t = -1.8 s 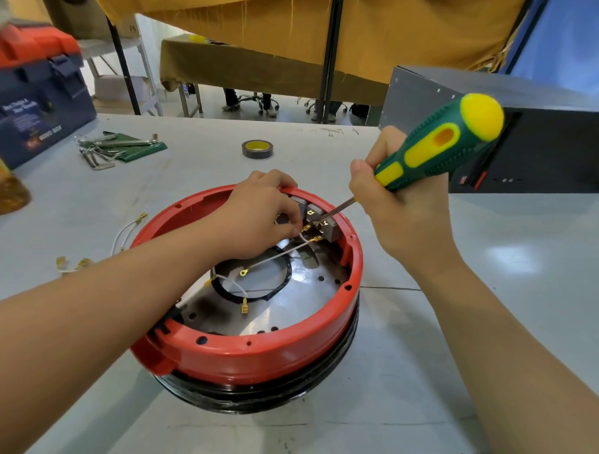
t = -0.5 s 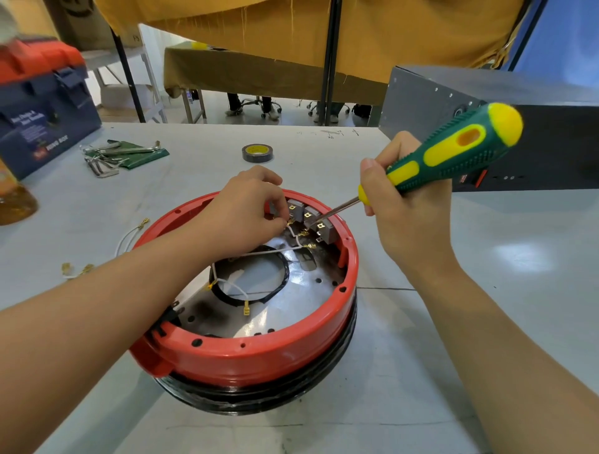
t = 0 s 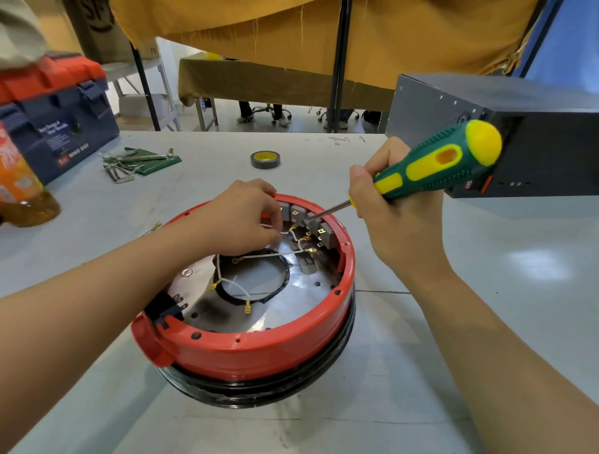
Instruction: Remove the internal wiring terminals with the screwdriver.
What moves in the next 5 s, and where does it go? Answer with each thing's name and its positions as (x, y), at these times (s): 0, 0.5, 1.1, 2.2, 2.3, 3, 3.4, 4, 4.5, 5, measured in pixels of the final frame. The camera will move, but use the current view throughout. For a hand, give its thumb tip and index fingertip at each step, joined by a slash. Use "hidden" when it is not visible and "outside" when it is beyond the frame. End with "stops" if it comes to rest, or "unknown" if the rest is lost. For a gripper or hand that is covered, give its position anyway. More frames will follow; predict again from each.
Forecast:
green and yellow screwdriver: (414, 172) (401, 164) (384, 157) (407, 167) (392, 175) (401, 166) (421, 160) (426, 165) (423, 161) (402, 165)
round red and black appliance base: (245, 290) (255, 287) (257, 289) (255, 290) (254, 290) (254, 291) (255, 290) (252, 287) (257, 287) (257, 290)
white wire harness with brass terminals: (265, 255) (280, 253) (282, 255) (283, 254) (283, 254) (284, 252) (284, 254) (276, 252) (284, 256) (284, 259)
left hand: (283, 232)/(284, 232) (293, 230)/(294, 234) (297, 226)/(303, 227) (298, 227)/(302, 227) (298, 226)/(302, 226) (297, 228)/(300, 228) (298, 229)/(300, 231) (280, 218)/(284, 220) (295, 233)/(302, 229) (299, 230)/(306, 233)
right hand: (353, 164)/(369, 179) (349, 160)/(366, 183) (341, 159)/(356, 186) (357, 162)/(370, 184) (346, 166)/(361, 188) (360, 168)/(373, 190) (373, 157)/(387, 186) (376, 154)/(385, 172) (370, 152)/(382, 178) (353, 161)/(366, 186)

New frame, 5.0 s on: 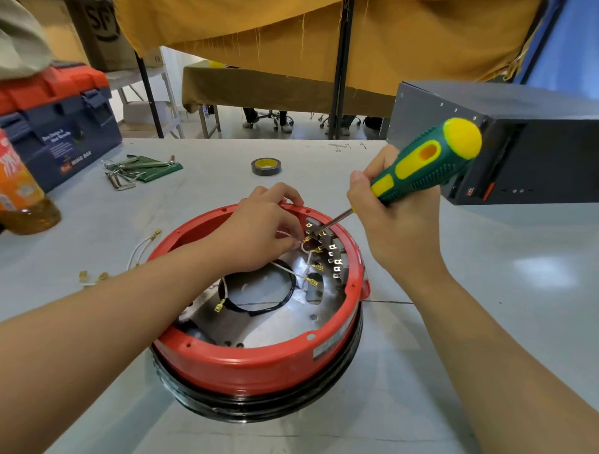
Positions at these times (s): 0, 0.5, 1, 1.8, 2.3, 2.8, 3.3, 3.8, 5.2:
green and yellow screwdriver: (402, 175) (380, 185) (407, 168) (407, 163) (395, 171) (394, 185) (409, 167) (396, 182) (383, 203)
right hand: (352, 171)/(365, 196) (334, 178)/(350, 201) (357, 168)/(369, 190) (364, 163)/(381, 190) (351, 167)/(367, 199) (347, 177)/(362, 200) (362, 168)/(378, 189) (353, 173)/(369, 202) (335, 184)/(357, 214)

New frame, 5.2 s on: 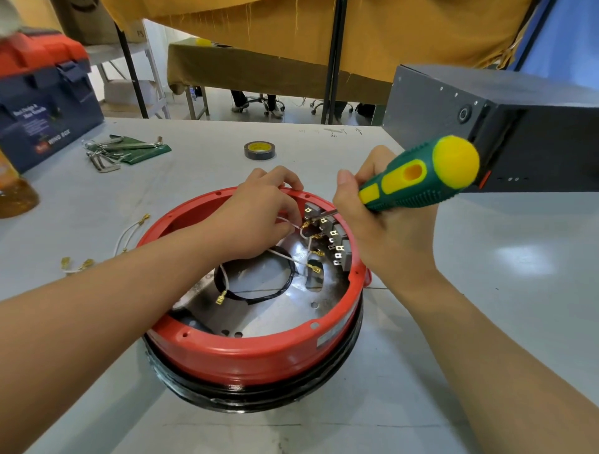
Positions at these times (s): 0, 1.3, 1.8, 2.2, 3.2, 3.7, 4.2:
green and yellow screwdriver: (393, 185) (381, 178) (420, 165) (405, 176) (403, 183) (452, 156) (427, 174)
round red and black appliance base: (252, 288) (253, 286) (253, 287) (249, 288) (250, 288) (277, 291) (308, 307)
white wire harness with brass terminals: (283, 256) (283, 257) (283, 255) (285, 256) (284, 254) (261, 251) (261, 268)
left hand: (292, 220)/(300, 224) (292, 222)/(300, 224) (294, 222)/(302, 224) (292, 222)/(302, 224) (283, 213)/(301, 212) (257, 207)/(290, 201) (248, 206)/(275, 194)
right hand: (341, 164)/(366, 197) (339, 165)/(363, 195) (369, 155)/(383, 180) (354, 164)/(375, 191) (353, 171)/(375, 199) (388, 143)/(405, 176) (359, 165)/(369, 182)

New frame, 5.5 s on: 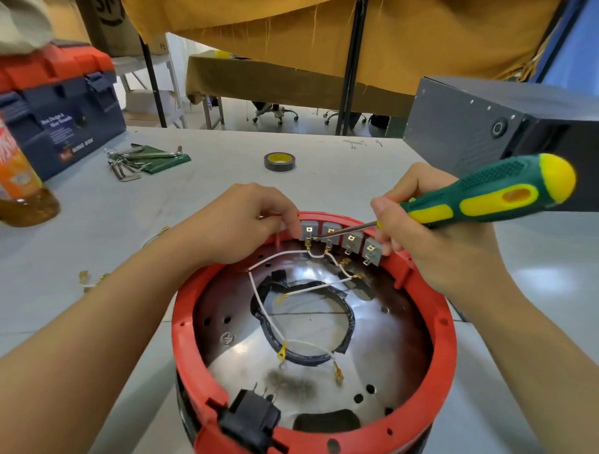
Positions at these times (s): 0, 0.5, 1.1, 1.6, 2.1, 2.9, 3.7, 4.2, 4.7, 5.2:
green and yellow screwdriver: (451, 206) (454, 202) (457, 197) (458, 193) (460, 208) (458, 225) (461, 194) (458, 212) (458, 201) (459, 197)
left hand: (280, 220)/(303, 235) (283, 221)/(306, 241) (296, 252)/(302, 256) (292, 246)/(298, 251) (292, 250)/(299, 256) (291, 249)/(300, 253) (294, 250)/(303, 254) (292, 252)/(298, 254) stops

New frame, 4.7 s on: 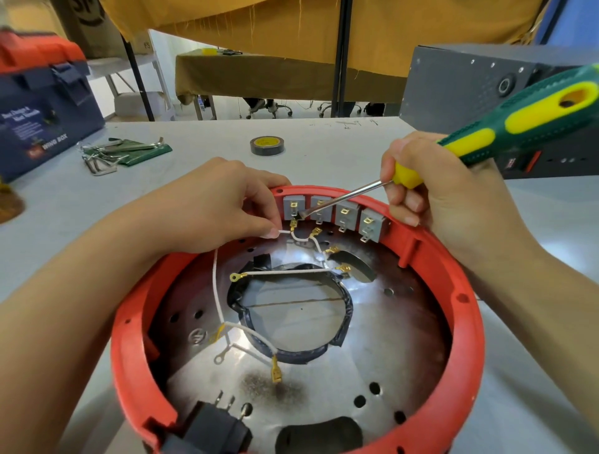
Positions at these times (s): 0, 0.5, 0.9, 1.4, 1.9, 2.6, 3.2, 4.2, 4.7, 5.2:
green and yellow screwdriver: (473, 145) (474, 141) (477, 148) (475, 148) (467, 145) (451, 143) (472, 138) (467, 145) (482, 148) (488, 140)
round red and black appliance base: (297, 322) (297, 322) (297, 320) (299, 322) (298, 321) (295, 322) (296, 321) (293, 321) (303, 335) (303, 335)
white wire harness with brass terminals: (257, 273) (258, 274) (259, 273) (255, 273) (253, 272) (251, 273) (251, 278) (265, 297) (239, 236) (30, 160)
left hand: (276, 231)/(282, 235) (277, 231)/(282, 234) (281, 232)/(286, 238) (278, 230)/(283, 235) (276, 229)/(282, 235) (274, 230)/(280, 236) (275, 231)/(281, 236) (280, 235)/(276, 241) (265, 178)/(259, 176) (136, 165)/(145, 169)
right hand: (388, 150)/(386, 180) (388, 142)/(385, 177) (390, 143)/(381, 183) (391, 153)/(387, 186) (398, 151)/(396, 175) (389, 147)/(395, 173) (399, 145)/(394, 172) (401, 144)/(397, 177) (411, 135)/(412, 167) (417, 124)/(413, 156)

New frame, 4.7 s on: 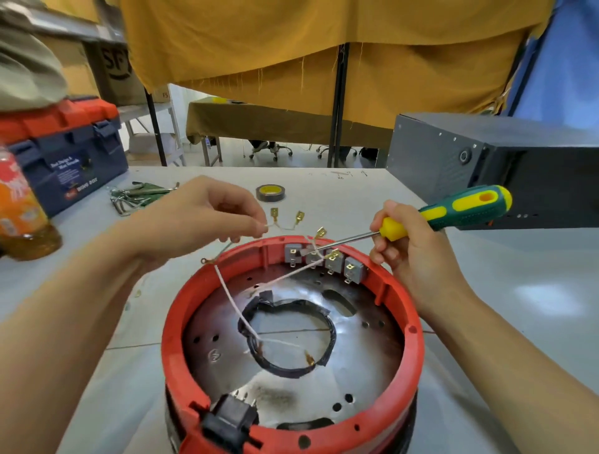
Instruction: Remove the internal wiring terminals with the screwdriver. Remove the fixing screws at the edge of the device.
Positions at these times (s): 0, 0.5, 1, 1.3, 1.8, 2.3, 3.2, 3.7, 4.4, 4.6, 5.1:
green and yellow screwdriver: (426, 217) (427, 214) (414, 218) (408, 217) (417, 222) (471, 254) (420, 307) (430, 254) (454, 233) (435, 254) (409, 314)
round red and black appliance base: (291, 346) (291, 346) (291, 346) (291, 346) (291, 346) (289, 347) (283, 343) (280, 351) (290, 330) stops
white wire harness with brass terminals: (257, 281) (137, 228) (61, 337) (80, 337) (78, 326) stops
left hand: (270, 234)/(266, 232) (175, 220)/(182, 223) (94, 284)/(99, 288) (110, 290)/(114, 293) (196, 257)/(195, 245) (278, 309)/(267, 243) (270, 318)/(271, 248) (379, 271)/(327, 217) (405, 302)/(358, 232) (402, 302)/(357, 233) (402, 296)/(357, 232)
right hand: (379, 203)/(377, 229) (381, 197)/(376, 222) (371, 200)/(361, 221) (364, 201)/(362, 218) (375, 202)/(371, 221) (415, 253)/(424, 231) (416, 318)/(396, 285) (393, 252)/(404, 253) (409, 231)/(423, 248) (397, 267)/(400, 254) (404, 302)/(376, 283)

